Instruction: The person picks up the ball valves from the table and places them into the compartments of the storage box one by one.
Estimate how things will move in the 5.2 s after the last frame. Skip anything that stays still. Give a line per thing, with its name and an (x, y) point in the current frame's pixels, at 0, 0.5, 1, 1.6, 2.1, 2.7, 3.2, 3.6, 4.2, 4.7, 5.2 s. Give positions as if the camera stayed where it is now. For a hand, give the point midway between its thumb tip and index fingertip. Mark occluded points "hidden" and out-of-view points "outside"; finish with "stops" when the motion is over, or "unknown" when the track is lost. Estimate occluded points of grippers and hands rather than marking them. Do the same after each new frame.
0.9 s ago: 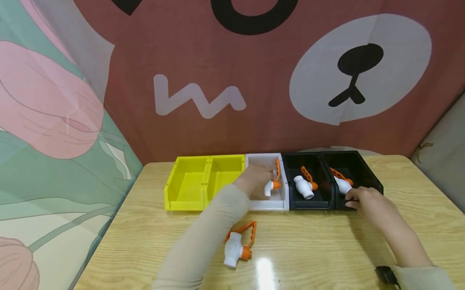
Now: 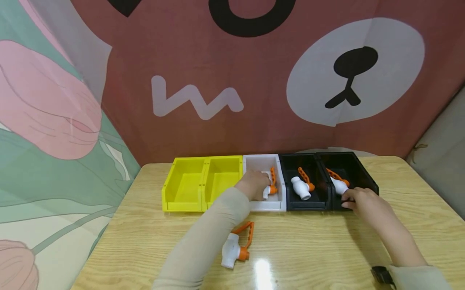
left hand: (269, 195) (272, 191) (279, 192) (270, 206) (259, 226) (249, 247) (243, 257) (241, 257) (240, 257) stops

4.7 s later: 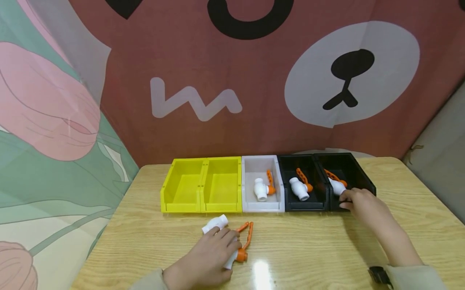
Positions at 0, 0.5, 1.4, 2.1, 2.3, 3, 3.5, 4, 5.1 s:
white ball valve with orange handle: (233, 255) (232, 253) (226, 231) (224, 213) (223, 209) (221, 195) (221, 190) (223, 186) (227, 189)
left hand: (238, 257) (236, 255) (231, 235) (230, 215) (230, 211) (227, 198) (227, 191) (229, 189) (232, 192)

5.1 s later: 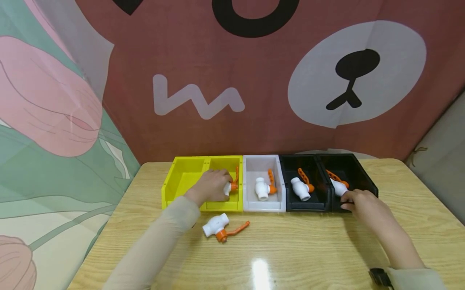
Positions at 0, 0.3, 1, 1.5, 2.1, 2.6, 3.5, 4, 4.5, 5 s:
left hand: (233, 191) (234, 191) (235, 192) (236, 190) (233, 188) (232, 201) (227, 221) (226, 231) stops

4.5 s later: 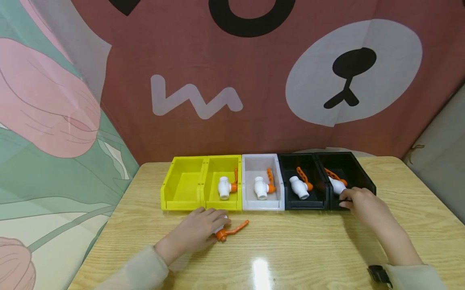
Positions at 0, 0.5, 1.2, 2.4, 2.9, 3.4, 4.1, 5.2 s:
white ball valve with orange handle: (217, 229) (217, 229) (213, 235) (192, 220) (185, 212) (179, 203) (178, 191) (184, 180)
left hand: (227, 231) (225, 230) (222, 235) (200, 220) (192, 212) (185, 201) (184, 190) (188, 178)

